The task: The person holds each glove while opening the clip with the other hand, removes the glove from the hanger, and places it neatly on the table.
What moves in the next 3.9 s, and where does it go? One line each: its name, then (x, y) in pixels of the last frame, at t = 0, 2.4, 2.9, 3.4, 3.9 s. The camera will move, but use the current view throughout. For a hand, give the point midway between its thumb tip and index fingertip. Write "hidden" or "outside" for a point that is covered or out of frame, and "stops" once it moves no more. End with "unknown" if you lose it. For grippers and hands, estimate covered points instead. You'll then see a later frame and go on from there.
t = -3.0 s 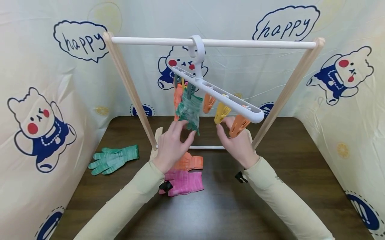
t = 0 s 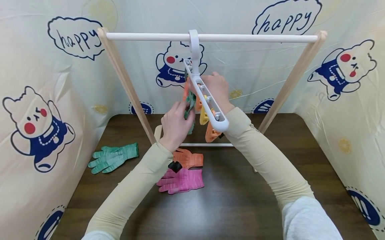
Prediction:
green knit glove: (190, 110) (180, 124) (173, 131) (163, 139) (147, 146)
left hand: (186, 108) (172, 124) (165, 132) (155, 141) (138, 147)

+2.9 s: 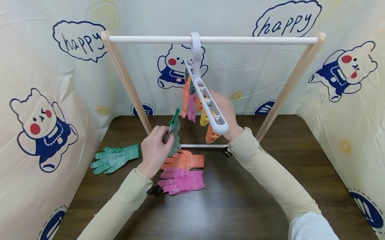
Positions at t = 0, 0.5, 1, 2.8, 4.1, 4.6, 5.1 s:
green knit glove: (174, 132) (165, 139) (150, 145) hidden (119, 180) stops
left hand: (166, 133) (156, 142) (140, 148) unknown
right hand: (200, 100) (204, 123) (210, 128) (216, 130) (217, 132) (216, 131) (215, 127)

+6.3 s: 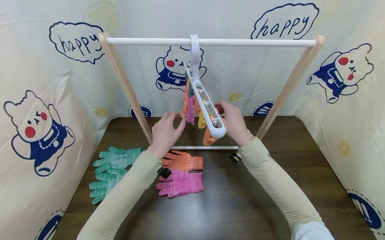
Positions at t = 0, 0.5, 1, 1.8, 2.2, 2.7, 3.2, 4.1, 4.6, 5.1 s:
white clip hanger: (197, 85) (197, 85) (197, 85) (195, 86) (194, 86) (188, 86) (187, 86) (191, 86) (197, 86) (202, 85)
pink knit glove: (191, 111) (192, 111) (192, 110) hidden hidden (201, 125) (203, 121) (206, 123) (206, 124) (202, 134)
left hand: (177, 117) (185, 104) (186, 101) (186, 111) (188, 120) (194, 118) (196, 119) (198, 119) (197, 123) (192, 128)
right hand: (208, 110) (208, 112) (209, 113) (204, 107) (196, 103) (197, 101) (200, 98) (204, 96) (204, 96) (209, 97)

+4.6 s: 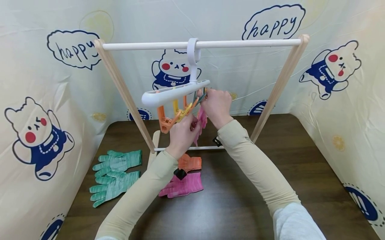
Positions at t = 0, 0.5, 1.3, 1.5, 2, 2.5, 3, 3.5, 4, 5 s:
pink knit glove: (201, 123) (197, 134) (194, 131) (193, 133) (199, 138) (207, 145) (217, 152) (231, 169) (226, 174) (227, 177)
left hand: (193, 123) (188, 128) (185, 131) (184, 133) (189, 142) (196, 150) (208, 156) (224, 172) (227, 184) (224, 187)
right hand: (199, 97) (203, 98) (203, 102) (206, 110) (216, 126) (225, 132) (231, 136) (234, 139) (232, 141) (228, 143)

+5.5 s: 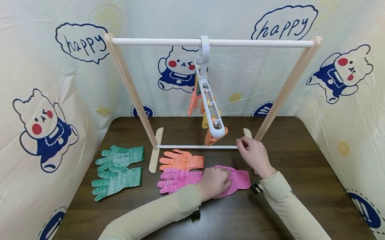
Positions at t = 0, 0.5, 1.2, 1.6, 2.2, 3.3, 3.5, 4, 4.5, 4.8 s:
white clip hanger: (205, 84) (205, 84) (204, 84) (204, 83) (206, 83) (206, 83) (206, 83) (206, 84) (210, 85) (213, 84)
orange knit glove: (194, 99) (194, 99) (194, 99) (194, 99) (194, 99) (186, 92) (186, 93) (189, 113) (191, 120) (193, 124)
left hand: (223, 180) (213, 166) (202, 149) (195, 146) (185, 122) (180, 94) (179, 94) (181, 100) (182, 107) (185, 111)
right hand: (232, 142) (230, 138) (229, 135) (230, 135) (223, 127) (227, 129) (227, 129) (219, 129) (214, 125) (206, 114)

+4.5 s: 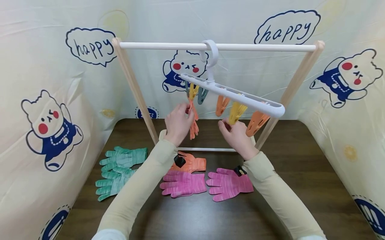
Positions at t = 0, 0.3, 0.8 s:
right hand: (217, 127) (209, 116) (193, 98)

